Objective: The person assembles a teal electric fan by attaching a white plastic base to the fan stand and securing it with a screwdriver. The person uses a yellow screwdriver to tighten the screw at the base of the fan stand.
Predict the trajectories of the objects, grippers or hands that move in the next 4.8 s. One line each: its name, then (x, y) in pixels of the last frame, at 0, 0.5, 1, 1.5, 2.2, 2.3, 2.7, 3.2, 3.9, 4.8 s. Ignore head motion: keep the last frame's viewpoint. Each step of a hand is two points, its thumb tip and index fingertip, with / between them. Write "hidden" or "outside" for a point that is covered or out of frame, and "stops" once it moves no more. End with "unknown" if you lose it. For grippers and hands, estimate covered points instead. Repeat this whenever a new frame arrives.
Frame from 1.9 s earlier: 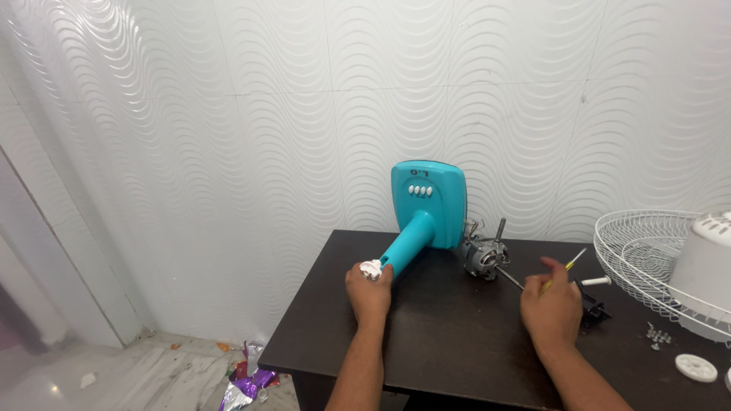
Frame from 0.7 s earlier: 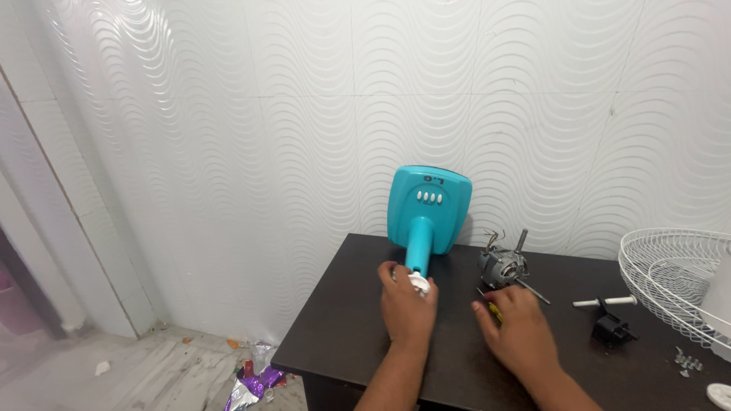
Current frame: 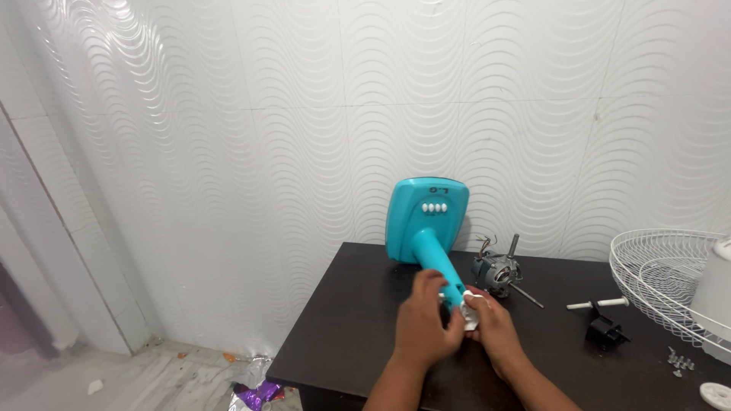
teal fan stand with base: (426, 240) (402, 253) (362, 259) (357, 262) (368, 255) (368, 254) (369, 255) (375, 254) (373, 252) (369, 253)
left hand: (455, 306)/(443, 283) (411, 275)/(419, 288) (421, 290)/(422, 292) (422, 288)/(422, 291) (431, 291)/(422, 290) (431, 292)/(422, 289) (432, 292)/(421, 290) (436, 298)/(422, 295) (436, 295)/(422, 294) (437, 303)/(424, 300)
right hand: (474, 297)/(461, 292) (498, 298)/(472, 306) (466, 305)/(461, 288) (456, 339)/(443, 288) (479, 327)/(463, 299) (476, 328)/(462, 293) (479, 329)/(463, 290) (479, 325)/(465, 292) (478, 330)/(461, 288) (477, 332)/(470, 301)

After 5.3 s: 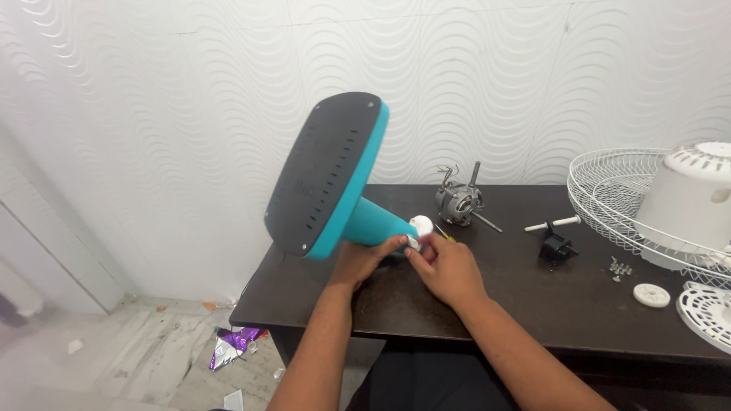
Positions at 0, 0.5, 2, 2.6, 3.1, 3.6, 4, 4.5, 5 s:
teal fan stand with base: (344, 199) (351, 204) (358, 204) (358, 206) (360, 210) (354, 209) (360, 211) (360, 208) (359, 205)
white plastic wing knob: (413, 242) (417, 249) (424, 249) (424, 252) (424, 254) (419, 251) (424, 252) (423, 246) (421, 247)
left hand: (403, 238)/(395, 233) (406, 242)/(398, 234) stops
right hand: (410, 255)/(417, 247) (413, 252)/(423, 235) (429, 243)/(423, 250) (433, 243)/(424, 251) (431, 245)/(424, 250) (418, 263)/(418, 245) (415, 258)/(422, 247) (418, 250)/(424, 247) (418, 252)/(426, 246)

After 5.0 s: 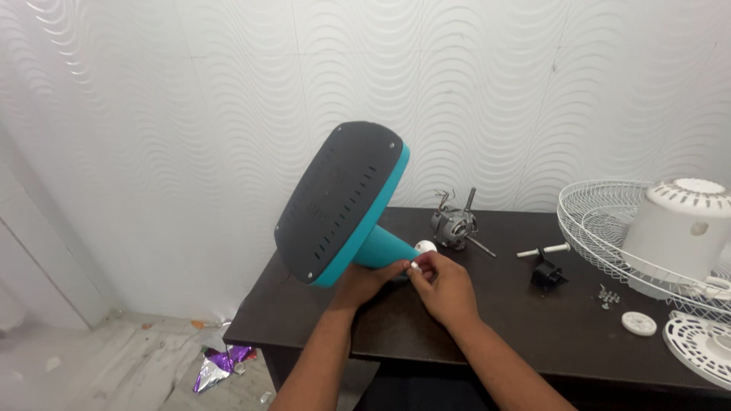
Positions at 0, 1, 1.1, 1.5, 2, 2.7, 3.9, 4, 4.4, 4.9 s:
teal fan stand with base: (355, 223) (348, 218) (351, 222) (345, 216) (349, 214) (351, 214) (344, 212) (341, 210) (345, 211) (352, 216)
white plastic wing knob: (415, 266) (422, 252) (416, 263) (414, 262) (416, 263) (426, 254) (414, 259) (414, 257) (412, 262) (425, 254)
right hand: (412, 270)/(419, 265) (418, 259)/(424, 249) (428, 259)/(431, 249) (410, 267)/(415, 255) (412, 260)/(414, 261) (415, 263)/(422, 254) (416, 276)/(426, 248) (414, 276)/(421, 244) (410, 274)/(414, 250) (416, 263)/(424, 249)

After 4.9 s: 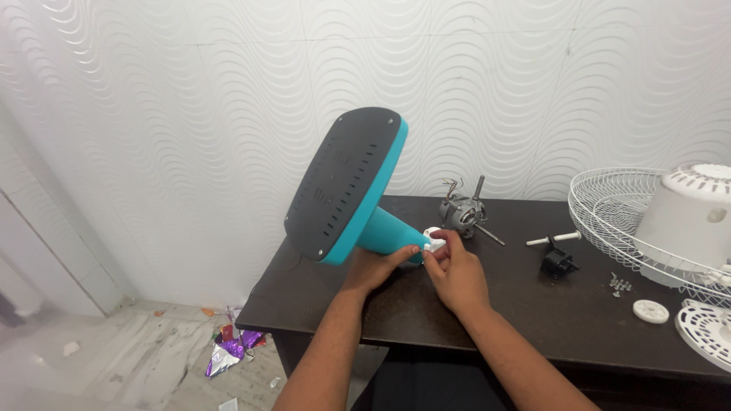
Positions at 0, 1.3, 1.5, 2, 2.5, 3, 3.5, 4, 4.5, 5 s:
white plastic wing knob: (435, 244) (433, 245) (424, 251) (433, 245) (422, 255) (425, 251) (428, 252) (428, 245) (422, 255) (422, 256)
right hand: (426, 253)/(434, 240) (427, 253)/(430, 245) (440, 250)/(434, 249) (428, 250)/(435, 240) (419, 263)/(425, 246) (419, 253)/(428, 250) (438, 246)/(427, 257) (424, 251)/(430, 243) (416, 258)/(424, 250) (429, 246)/(427, 248)

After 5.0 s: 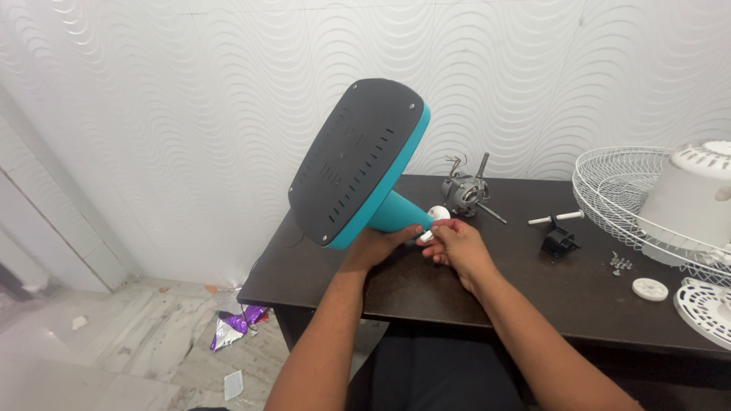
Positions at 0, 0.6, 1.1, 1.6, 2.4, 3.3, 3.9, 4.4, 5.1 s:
left hand: (418, 229)/(407, 221) (419, 227)/(409, 219) (417, 223)/(406, 217) (417, 224)/(407, 214) (418, 229)/(405, 214) (418, 226)/(398, 210) (418, 227)/(403, 211) (416, 218)/(397, 194) (423, 226)/(409, 202)
right hand: (434, 226)/(432, 228) (423, 235)/(429, 228) (426, 235)/(429, 223) (422, 243)/(431, 228) (434, 241)/(432, 227) (432, 247)/(435, 251) (427, 235)/(430, 260) (443, 235)/(440, 233) (437, 234)/(445, 229)

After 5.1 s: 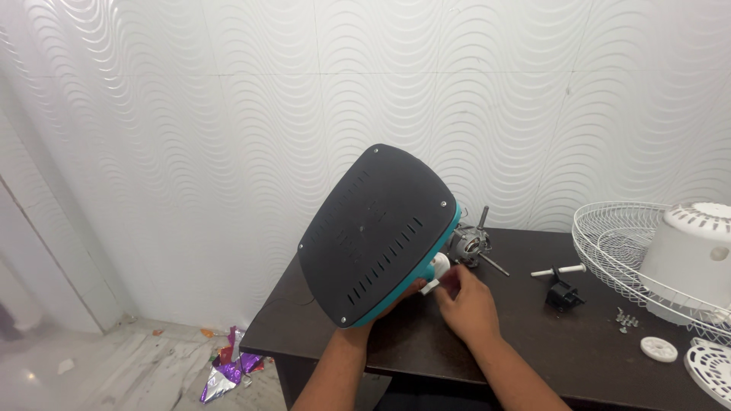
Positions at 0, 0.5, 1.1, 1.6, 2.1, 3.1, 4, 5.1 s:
left hand: (425, 281)/(410, 256) (425, 281)/(406, 257) (425, 283)/(411, 267) (424, 282)/(410, 266) (419, 277)/(410, 269) (426, 280)/(415, 272) (426, 281)/(411, 259) (427, 280)/(414, 268)
right hand: (437, 287)/(445, 282) (444, 281)/(453, 267) (431, 285)/(439, 274) (433, 295)/(434, 275) (426, 291)/(430, 280) (441, 277)/(436, 278) (435, 284)/(437, 277) (428, 293)/(442, 274)

